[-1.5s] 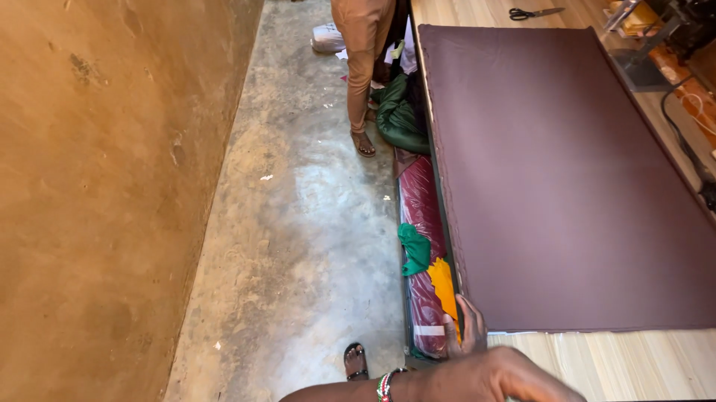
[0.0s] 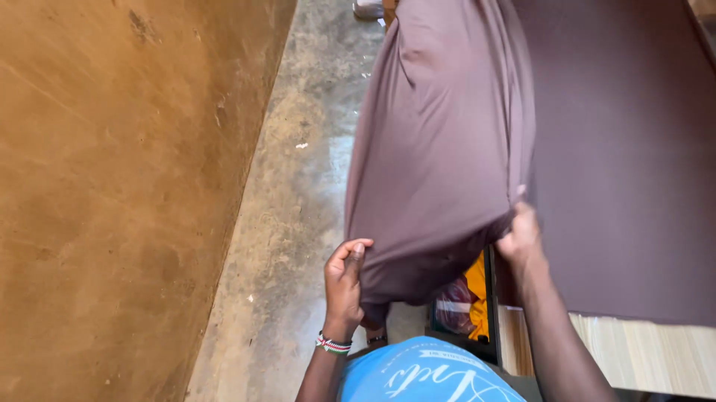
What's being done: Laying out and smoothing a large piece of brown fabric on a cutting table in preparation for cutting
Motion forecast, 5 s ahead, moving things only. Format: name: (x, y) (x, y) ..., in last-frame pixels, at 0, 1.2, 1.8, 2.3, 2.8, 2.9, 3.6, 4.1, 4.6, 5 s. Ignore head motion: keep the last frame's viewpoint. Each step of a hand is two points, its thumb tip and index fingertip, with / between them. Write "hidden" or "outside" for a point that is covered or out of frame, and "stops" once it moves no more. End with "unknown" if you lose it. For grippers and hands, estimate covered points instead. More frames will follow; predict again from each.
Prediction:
large brown fabric sheet: (445, 145) (429, 163) (437, 165) (440, 135) (440, 131) (440, 134) (440, 137) (444, 119) (440, 116) (444, 132)
left hand: (361, 246)/(369, 244) (357, 212)/(362, 212) (448, 191)/(413, 177) (432, 257)/(425, 240) (423, 259)/(428, 250) (420, 255)/(424, 247) (434, 247)/(428, 262) (430, 259)/(432, 273) (432, 266)/(434, 280) (437, 276)/(443, 289)
right hand: (517, 187)/(500, 185) (472, 288)/(458, 280) (442, 302)/(466, 323) (448, 249)/(445, 254) (433, 258)/(436, 271) (454, 257)/(456, 266) (447, 265)/(455, 274) (445, 271)/(448, 277) (437, 282)/(440, 282) (448, 292)/(445, 284)

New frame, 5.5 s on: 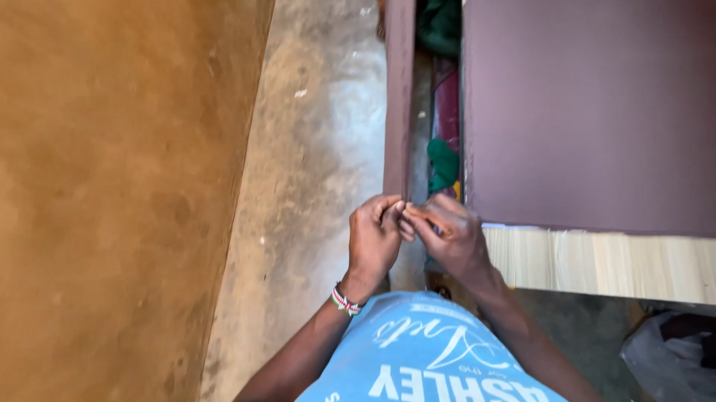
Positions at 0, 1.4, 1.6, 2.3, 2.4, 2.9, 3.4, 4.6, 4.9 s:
large brown fabric sheet: (398, 89) (215, 50) (272, 54) (565, 40) (580, 50) (619, 67) (617, 82) (620, 119) (619, 123)
right hand: (409, 214)/(413, 217) (405, 212)/(406, 209) (449, 208)/(445, 210) outside outside outside outside outside outside

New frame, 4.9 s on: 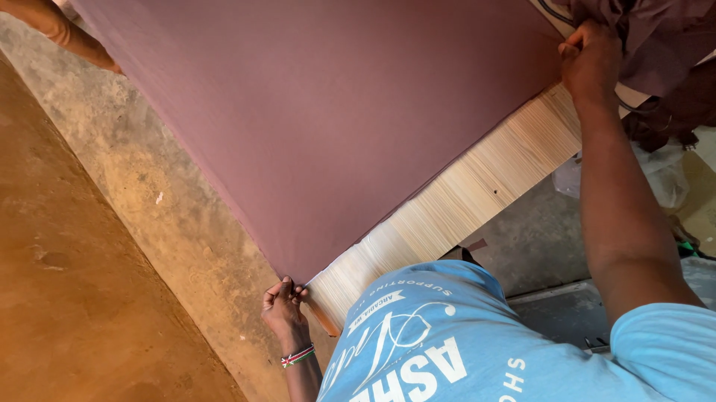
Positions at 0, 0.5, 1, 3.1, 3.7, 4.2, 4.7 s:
large brown fabric sheet: (330, 95) (335, 67) (331, 39) (328, 34) (331, 40) stops
left hand: (286, 279)/(282, 286) (288, 284)/(284, 287) (285, 274)/(284, 283) (286, 250)/(258, 254) (338, 208)/(301, 193) stops

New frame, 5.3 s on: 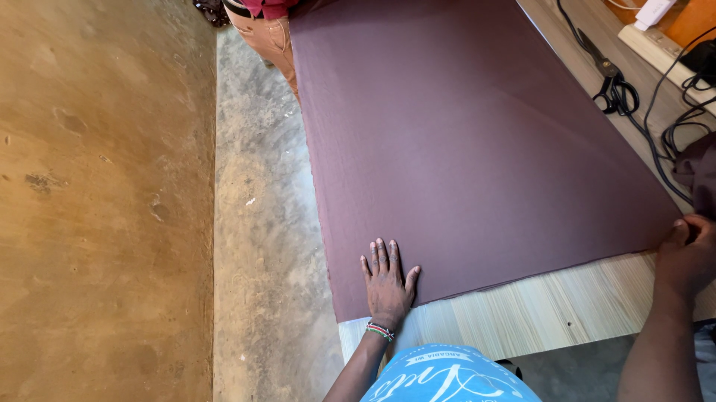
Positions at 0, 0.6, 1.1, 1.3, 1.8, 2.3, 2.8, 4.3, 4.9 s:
large brown fabric sheet: (461, 142) (461, 141) (461, 137) (435, 114) stops
left hand: (417, 266)/(393, 241) (417, 267)/(393, 241) (418, 267)/(393, 242) (418, 267)/(393, 243) (406, 263)/(392, 245) (345, 280)/(321, 277) (339, 283)/(339, 280) (341, 285)/(347, 288) (341, 285)/(346, 288)
right hand: (682, 224)/(686, 219) (684, 225)/(686, 219) (690, 227)/(696, 218) (650, 225)/(656, 208) (433, 239)/(448, 217) stops

